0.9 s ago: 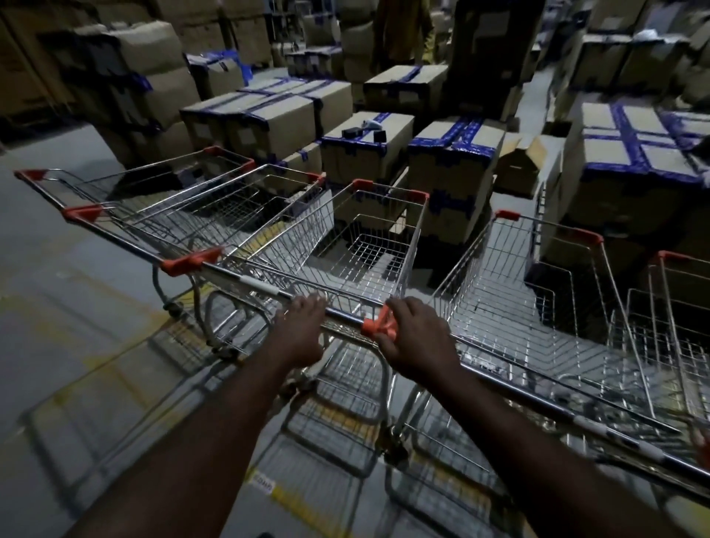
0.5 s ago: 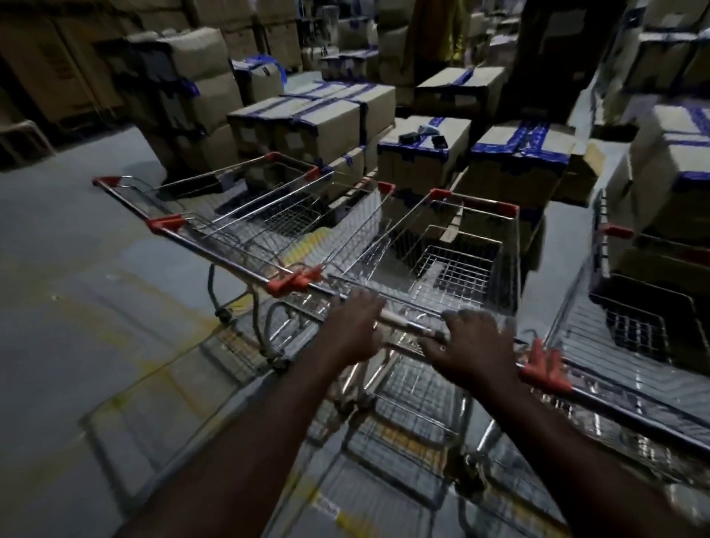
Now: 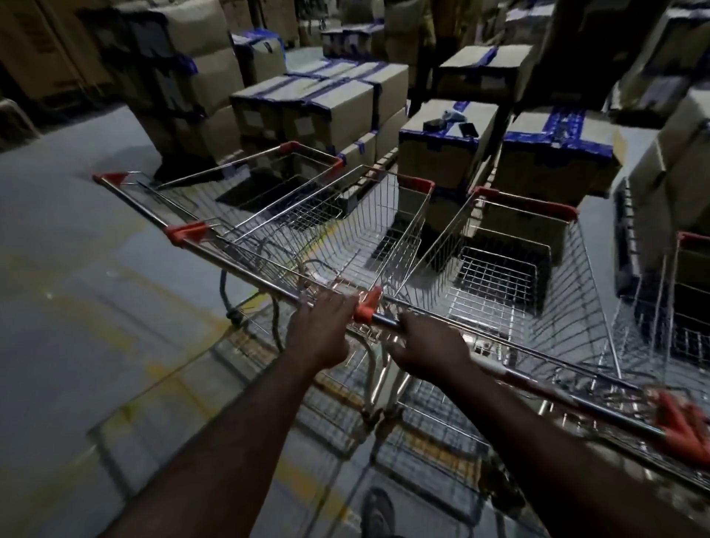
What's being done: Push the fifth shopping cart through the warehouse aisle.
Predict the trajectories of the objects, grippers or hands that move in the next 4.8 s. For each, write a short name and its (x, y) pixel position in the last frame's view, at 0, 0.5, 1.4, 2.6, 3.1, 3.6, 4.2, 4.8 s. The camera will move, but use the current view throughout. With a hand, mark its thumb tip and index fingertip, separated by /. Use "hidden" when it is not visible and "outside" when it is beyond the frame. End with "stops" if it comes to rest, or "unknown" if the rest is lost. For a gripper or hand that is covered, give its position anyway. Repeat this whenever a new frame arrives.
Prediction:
wire shopping cart with red corners: (338, 238) (340, 233) (341, 234) (336, 235) (335, 231) (331, 230) (324, 227) (305, 224)
left hand: (349, 340)/(358, 289) (366, 328)/(377, 273) (340, 322)/(362, 283) (229, 237)/(203, 225) (235, 231)/(212, 219) (234, 230)/(215, 234) (218, 229)/(208, 237) (177, 254)/(189, 213)
right hand: (384, 342)/(397, 325) (368, 328)/(371, 305) (330, 315)/(366, 279) (329, 315)/(347, 305) (334, 315)/(349, 307) (327, 313)/(347, 300) (338, 308)/(352, 293) (261, 285)/(288, 267)

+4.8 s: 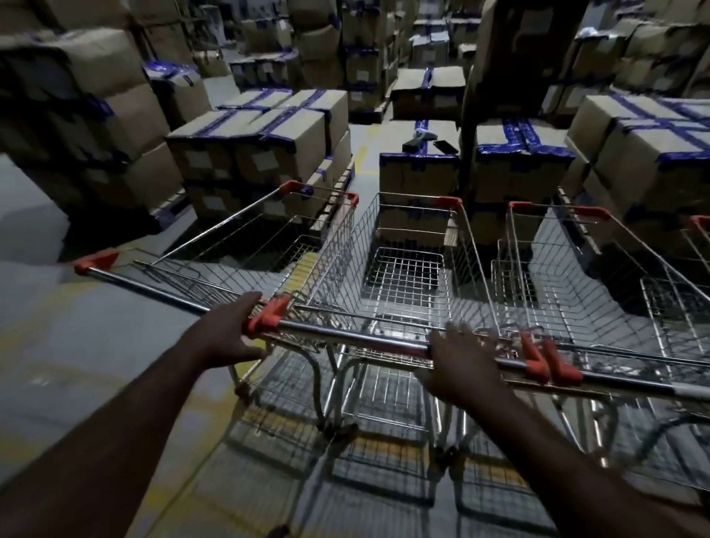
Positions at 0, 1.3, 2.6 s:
wire shopping cart with red corners: (402, 277) (353, 269) (353, 269)
left hand: (266, 354)/(261, 295) (189, 294)/(175, 295) (185, 295)/(172, 304)
right hand: (414, 370)/(428, 336) (262, 317)/(254, 298) (266, 330)/(262, 313)

